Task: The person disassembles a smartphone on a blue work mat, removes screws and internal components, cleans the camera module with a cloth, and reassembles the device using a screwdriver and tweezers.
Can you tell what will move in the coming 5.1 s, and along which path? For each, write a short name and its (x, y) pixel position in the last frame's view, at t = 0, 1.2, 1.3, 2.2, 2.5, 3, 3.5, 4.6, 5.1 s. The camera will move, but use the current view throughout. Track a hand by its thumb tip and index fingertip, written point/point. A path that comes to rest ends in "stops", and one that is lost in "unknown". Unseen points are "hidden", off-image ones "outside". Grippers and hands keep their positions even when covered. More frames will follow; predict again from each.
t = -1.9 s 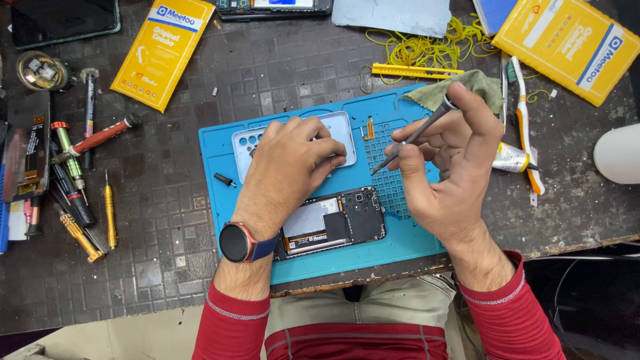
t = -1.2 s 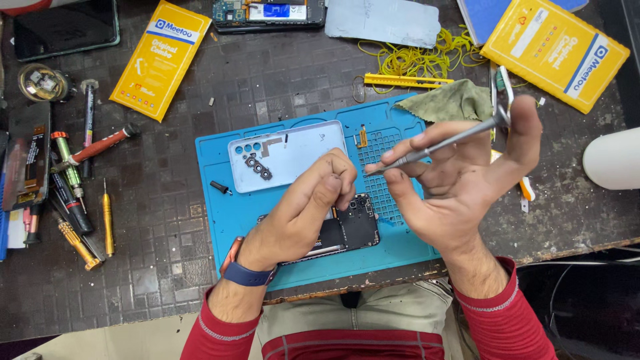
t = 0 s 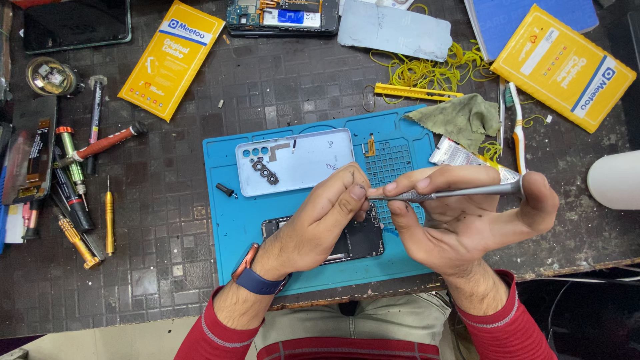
grey precision screwdriver: (445, 193) (392, 212) (372, 222) (281, 253) (281, 248) (286, 247) (286, 251) (264, 281) (263, 284)
left hand: (358, 187)/(367, 208) (200, 131)/(247, 160) (159, 128)/(209, 154) (145, 114)/(194, 134) stops
right hand: (394, 192)/(521, 182) (365, 210)/(431, 201) (352, 224)/(395, 210) (291, 262)/(267, 235) (290, 260)/(269, 237) (292, 260)/(273, 238) (294, 265)/(271, 248) (277, 282)/(245, 306) (274, 283)/(241, 309)

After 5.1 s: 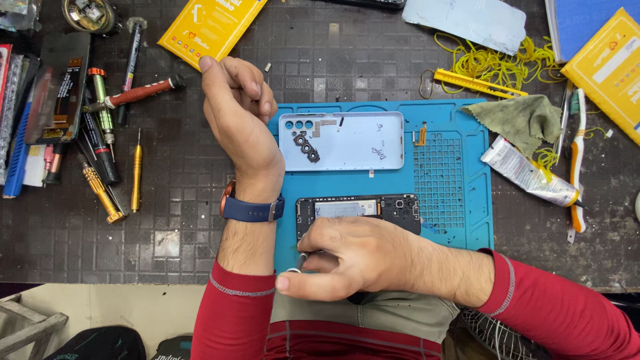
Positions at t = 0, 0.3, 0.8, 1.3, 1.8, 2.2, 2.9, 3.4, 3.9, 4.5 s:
grey precision screwdriver: (298, 265) (300, 264) (303, 263) (300, 261) (297, 265) (301, 246) (300, 245) (356, 145) (403, 116) (482, 196)
left hand: (198, 64)/(247, 94) (198, 65)/(247, 94) (197, 60)/(249, 91) (200, 64)/(249, 95) (199, 66)/(246, 94) (198, 65)/(249, 93) (196, 63)/(245, 92) (198, 66)/(247, 94) (199, 59)/(253, 95) (410, 186)/(397, 179)
right hand: (305, 264)/(278, 289) (304, 264)/(274, 287) (309, 263)/(281, 287) (319, 275)/(293, 283) (317, 279)/(287, 286) (321, 265)/(290, 258) (313, 268)/(281, 262) (344, 151)/(374, 133) (385, 129)/(443, 97) (453, 203)/(533, 165)

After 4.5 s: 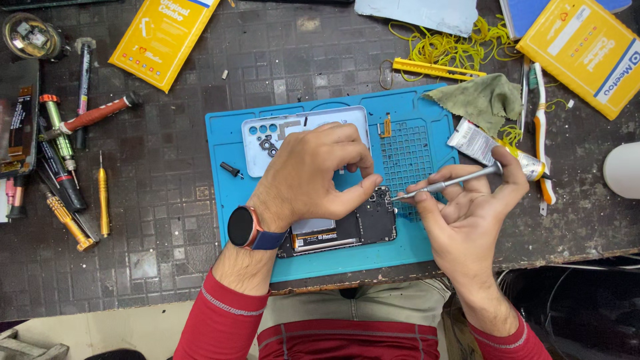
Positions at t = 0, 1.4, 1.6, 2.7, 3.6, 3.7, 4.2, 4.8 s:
grey precision screwdriver: (447, 182) (440, 184) (438, 184) (459, 193) (464, 205) (465, 205) (462, 209) (463, 210)
left hand: (374, 181)/(361, 176) (372, 186)/(363, 179) (371, 186)/(362, 179) (400, 216)/(386, 206) (395, 213)/(386, 204) (393, 213)/(386, 205) (391, 212)/(386, 204) (364, 200)/(379, 187)
right hand: (421, 192)/(490, 146) (414, 192)/(477, 152) (414, 191)/(477, 152) (430, 195)/(512, 171) (432, 205)/(521, 189) (432, 203)/(521, 189) (427, 206)/(516, 195) (425, 203)/(530, 202)

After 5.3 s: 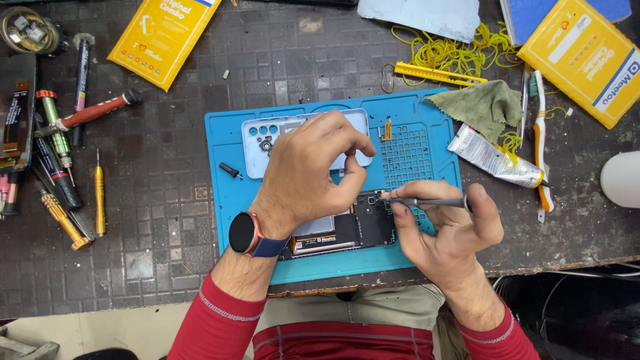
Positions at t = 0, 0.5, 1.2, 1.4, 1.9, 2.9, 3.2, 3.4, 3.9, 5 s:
grey precision screwdriver: (427, 202) (423, 204) (411, 208) (405, 203) (406, 202) (396, 209) stops
left hand: (351, 161)/(363, 155) (351, 156)/(364, 151) (348, 151)/(363, 148) (342, 146)/(358, 140) (256, 105)/(279, 103) (201, 106)/(228, 105) (206, 108)/(234, 108) (209, 110)/(236, 108) (214, 111)/(241, 109) (219, 110)/(247, 109)
right hand: (399, 204)/(466, 186) (398, 204)/(456, 186) (391, 207)/(435, 193) (395, 210)/(420, 185) (397, 210)/(425, 183) (390, 213)/(412, 199) (387, 217)/(413, 205) (384, 209)/(411, 198) stops

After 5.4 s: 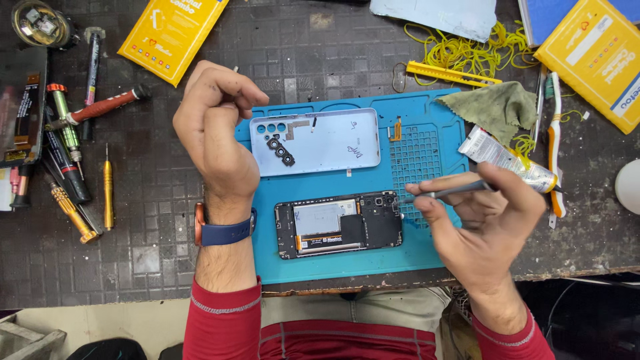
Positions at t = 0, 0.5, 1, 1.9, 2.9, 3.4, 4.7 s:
grey precision screwdriver: (445, 191) (366, 104) (332, 119) (448, 166) (437, 183) (438, 183) (432, 208)
left hand: (228, 107)/(258, 108) (230, 109)/(258, 105) (232, 107)/(264, 107) (305, 130)/(325, 132) (347, 171)/(360, 165) stops
right hand: (423, 195)/(487, 169) (350, 106)/(400, 85) (321, 125)/(355, 96) (430, 168)/(489, 135) (422, 189)/(469, 155) (420, 190)/(470, 155) (402, 209)/(456, 203)

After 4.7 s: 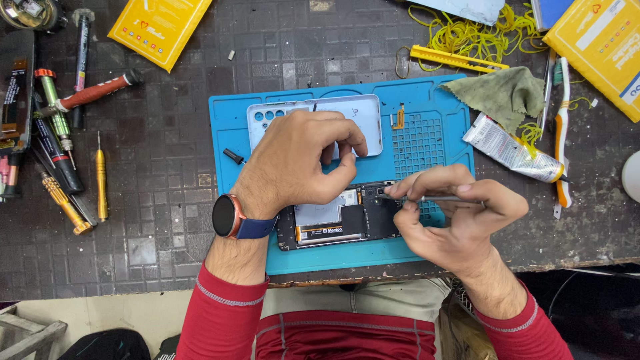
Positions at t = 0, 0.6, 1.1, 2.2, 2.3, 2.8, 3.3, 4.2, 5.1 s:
grey precision screwdriver: (432, 199) (389, 199) hidden (383, 197) (387, 197) (376, 201) (386, 196) (379, 201) (402, 197)
left hand: (348, 161)/(358, 154) (347, 161)/(356, 154) (346, 160)/(355, 154) (345, 158)/(356, 153) (343, 158)/(356, 153) (344, 156)/(358, 152) (344, 157)/(357, 153) (346, 150)/(357, 153) (345, 146)/(357, 150)
right hand: (402, 201)/(458, 194) (388, 207)/(396, 176) (381, 217)/(376, 183) (375, 206)/(390, 172) (386, 210)/(401, 175) (375, 213)/(378, 177) (376, 206)/(395, 171) (379, 213)/(386, 183) (390, 199)/(431, 151)

